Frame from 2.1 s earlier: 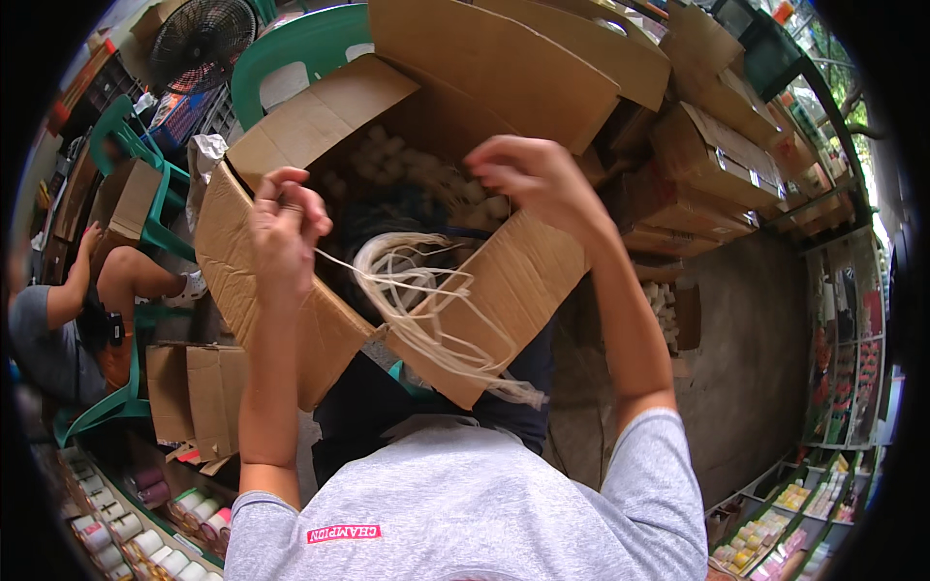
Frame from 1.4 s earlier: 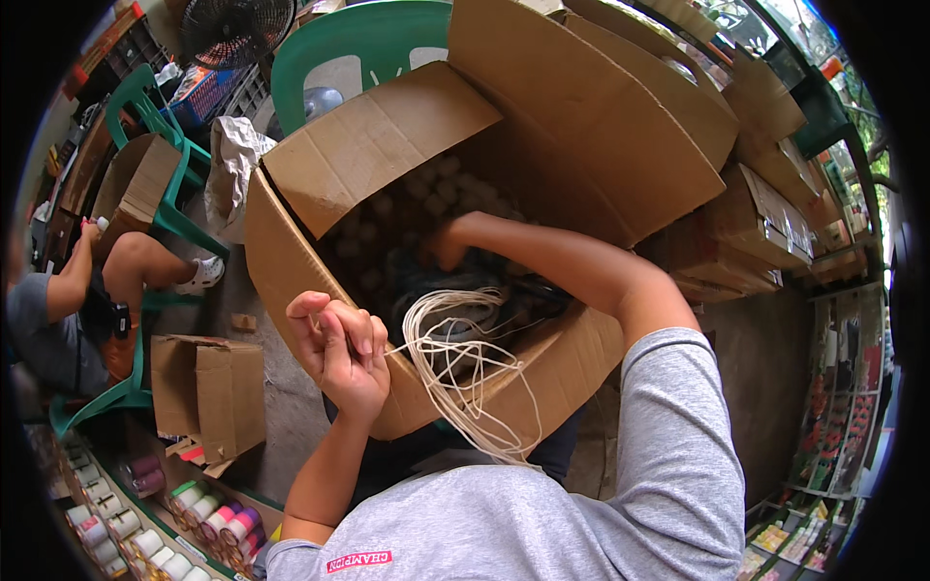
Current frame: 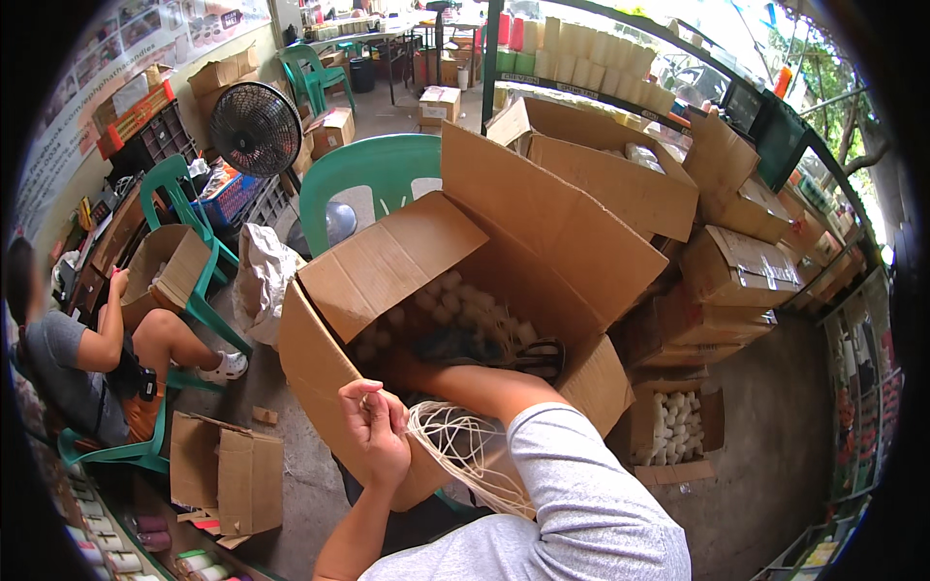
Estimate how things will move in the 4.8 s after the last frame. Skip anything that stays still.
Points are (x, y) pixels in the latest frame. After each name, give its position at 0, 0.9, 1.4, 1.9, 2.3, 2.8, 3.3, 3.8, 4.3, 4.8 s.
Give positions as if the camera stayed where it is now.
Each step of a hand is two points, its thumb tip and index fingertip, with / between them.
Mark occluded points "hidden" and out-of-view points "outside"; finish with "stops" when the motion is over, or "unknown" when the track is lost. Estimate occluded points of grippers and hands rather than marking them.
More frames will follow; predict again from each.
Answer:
small white candle: hidden (461, 346) (458, 344) (463, 352) (470, 353) (497, 352) (449, 334) (462, 338) (476, 343) (469, 338)
blue and grey cloth: (450, 346) (508, 373) (528, 338) (495, 365) (484, 357) (506, 359) (499, 353) (497, 351) (515, 348) (491, 344)
left hand: (374, 392)/(378, 387) (453, 326)/(461, 340) (447, 327)/(454, 335) (452, 334)/(472, 339) (478, 344)/(450, 337) (511, 380)/(497, 334) (422, 319)/(449, 336) (469, 336)/(484, 352) (451, 326)/(473, 357) (467, 341)/(478, 340)
right hand: (377, 384)/(365, 365) (533, 371)/(520, 353) (586, 274)/(578, 277) (505, 339)/(483, 341) (497, 347)/(471, 336) (516, 319)/(495, 330) (514, 337)/(496, 318) (492, 338)/(485, 336) (502, 354)/(493, 334) (479, 334)/(477, 330)

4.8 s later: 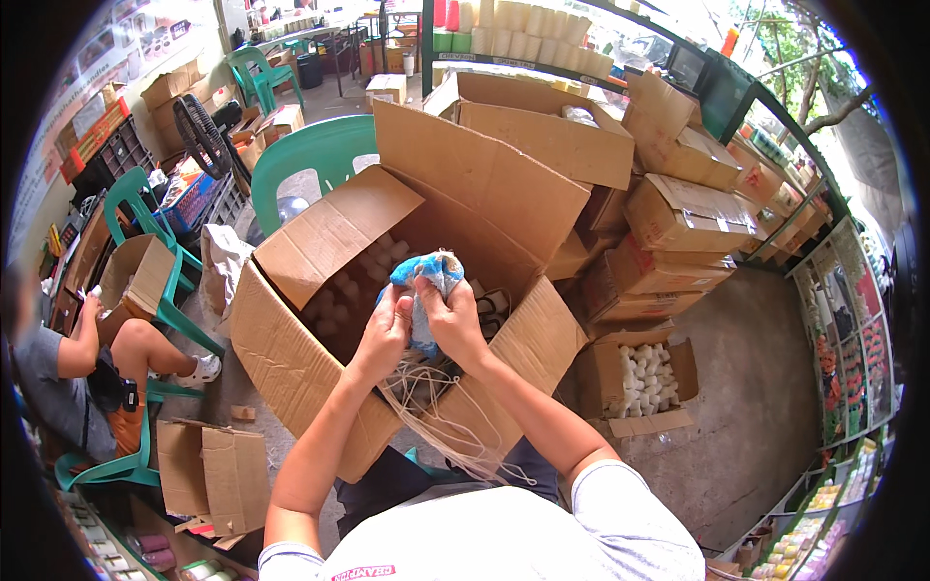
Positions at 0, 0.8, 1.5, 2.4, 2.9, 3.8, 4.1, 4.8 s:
small white candle: (409, 288) (400, 283) hidden (430, 290) (404, 280) (390, 281) (386, 303) (393, 309)
blue and grey cloth: (429, 290) (449, 300) (442, 298) (444, 300) (446, 302) (447, 334) stops
single white wick string: hidden hidden hidden hidden hidden (432, 298) (425, 311) (423, 322)
left hand: (406, 290)/(418, 291) (376, 278)/(405, 291) (422, 318)/(416, 284) (432, 319)/(422, 259) (387, 273)/(408, 279) (366, 275)/(399, 267) (358, 281)/(397, 275) (390, 301)/(398, 271)
right hand: (416, 282)/(415, 279) (471, 281)/(457, 258) (440, 258)/(426, 268) (445, 263)/(428, 276) (445, 279)/(452, 256) (454, 314)/(441, 306) (442, 321)/(447, 319) (437, 325)/(443, 326)

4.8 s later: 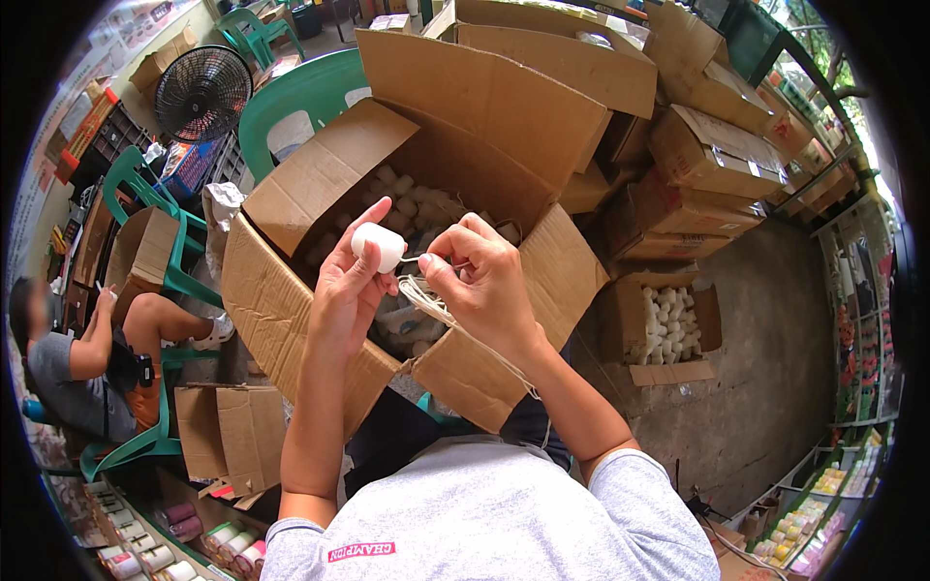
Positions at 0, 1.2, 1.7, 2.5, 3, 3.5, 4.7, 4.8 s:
small white candle: (378, 247) (403, 278) (414, 287) (422, 292) (410, 279) (399, 265) (412, 288) (410, 286)
single white wick string: (411, 260) (408, 252) (430, 232) (425, 241) (423, 245) (425, 242) hidden hidden
left hand: (370, 238)/(384, 204) (404, 290)/(412, 245) (419, 263)/(416, 259) (422, 255)/(421, 258) (415, 247)/(411, 243) (418, 245)/(412, 240) (412, 244)/(417, 247) (402, 239)/(409, 250)
right hand: (427, 262)/(436, 263) (423, 254)/(406, 246) (451, 215)/(463, 216) (446, 266)/(443, 262) (426, 242)/(427, 238) (429, 242)/(432, 246) (419, 254)/(424, 259) (418, 259)/(423, 263)

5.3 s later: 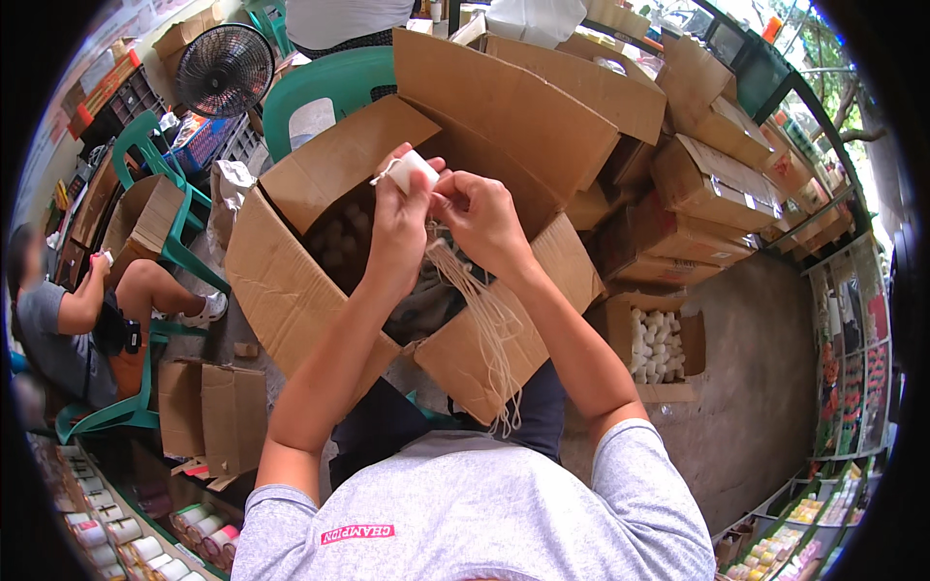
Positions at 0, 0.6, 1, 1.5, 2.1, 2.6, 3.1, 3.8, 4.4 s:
small white candle: (411, 173) (384, 257) (408, 264) (415, 268) (422, 259) (450, 273) (454, 282) (445, 278) (368, 209)
blue-handled scissors: hidden hidden hidden hidden (503, 273) (564, 240) (549, 260) (548, 261) (453, 309)
single white wick string: (379, 177) (384, 232) (411, 236) (421, 253) (434, 243) (462, 261) hidden hidden hidden
left hand: (400, 166)/(417, 152) (359, 245)/(402, 245) (391, 256)/(423, 250) (414, 277)/(427, 248) (423, 266)/(435, 248) (457, 283)/(459, 259) (451, 292)/(457, 266) (447, 291)/(448, 260) (365, 217)/(378, 193)
right hand: (429, 202)/(432, 204) (450, 235)/(452, 221) (454, 252)/(457, 233) (488, 258)/(482, 245) (511, 327)/(522, 284) (543, 294)/(536, 267) (523, 286)/(533, 245) (500, 292)/(518, 252) (468, 333)/(439, 347)

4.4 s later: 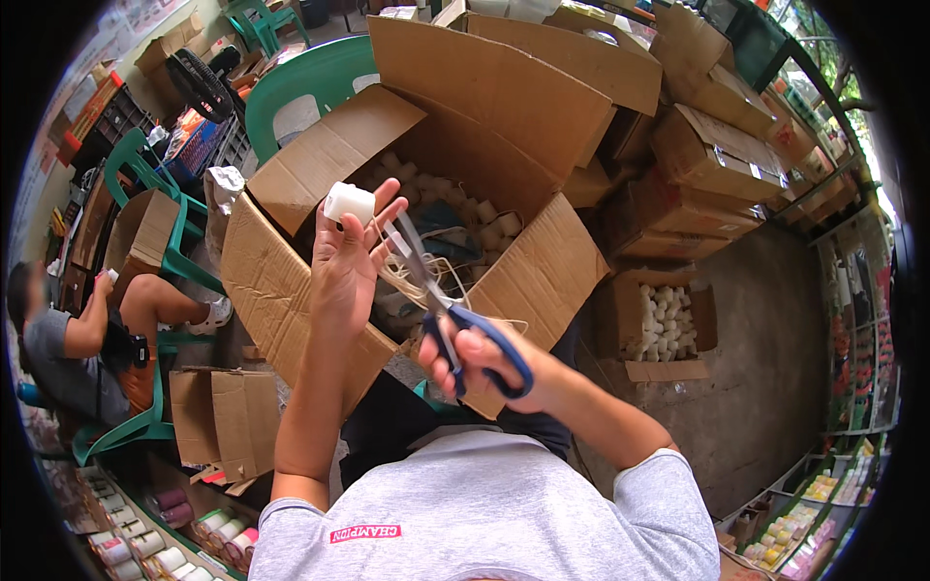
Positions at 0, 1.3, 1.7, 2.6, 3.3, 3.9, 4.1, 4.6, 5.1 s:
small white candle: (349, 206) (466, 268) hidden hidden hidden hidden hidden hidden hidden
bundle of white wick strings: (429, 283) (429, 283) (429, 283) (471, 324) (465, 317) (474, 341) (429, 337) stops
single white wick string: hidden hidden hidden hidden hidden (440, 203) (467, 199) (474, 191) (491, 240)
left hand: (345, 216)/(359, 188) (444, 272)/(434, 251) (359, 267)/(374, 251) (409, 274)/(410, 271) (419, 278)/(425, 266) (430, 249)/(442, 260) (390, 212)/(424, 231) (411, 170)/(428, 177) (405, 178)/(405, 192)
right hand: (458, 331)/(432, 345) (475, 271)/(460, 235) (675, 308)/(695, 291) (449, 251)/(440, 254) (462, 240)/(454, 247) (479, 212)/(487, 213) (500, 201)/(510, 204) (463, 188)/(446, 136) (460, 201)/(447, 194)

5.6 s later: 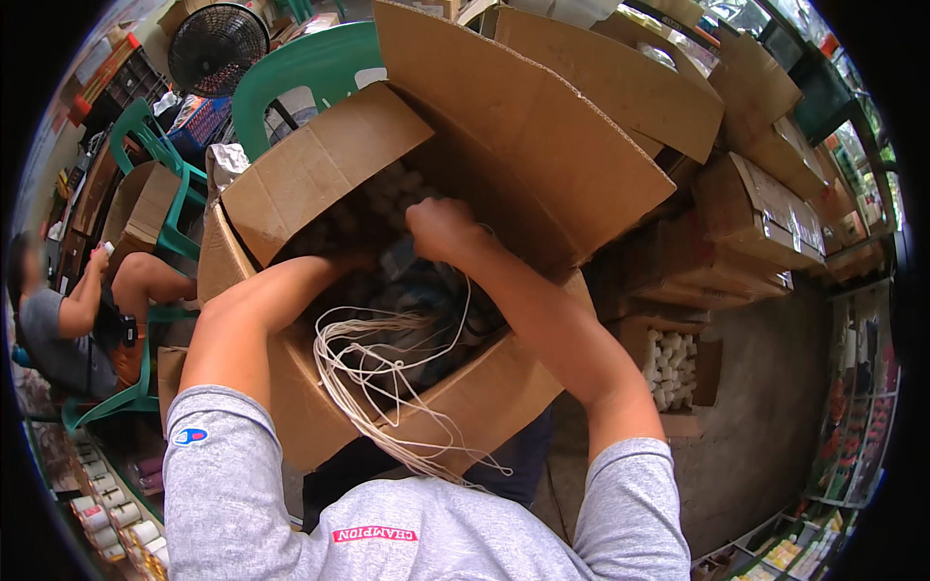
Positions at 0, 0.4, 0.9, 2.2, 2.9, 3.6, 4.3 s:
small white candle: hidden hidden hidden (374, 292) (385, 322) (363, 337) (355, 336)
blue and grey cloth: (414, 266) (439, 226) (368, 270) (402, 323) (378, 348) (385, 390) (402, 394)
single white wick string: (468, 290) (485, 289) (430, 244) (443, 411) (436, 325) (451, 355) (480, 345)
left hand: (368, 266)/(371, 257) (371, 269)/(371, 260) (394, 287)/(381, 233) (355, 285)/(377, 266) (360, 312)/(379, 304) (335, 308)/(363, 319) (319, 302)/(350, 317)
right hand: (427, 245)/(422, 234) (482, 189)/(480, 190) (383, 270)/(394, 248) (393, 314)/(405, 257) (413, 301)/(408, 294) (384, 362)/(379, 325) (404, 336)/(404, 322)

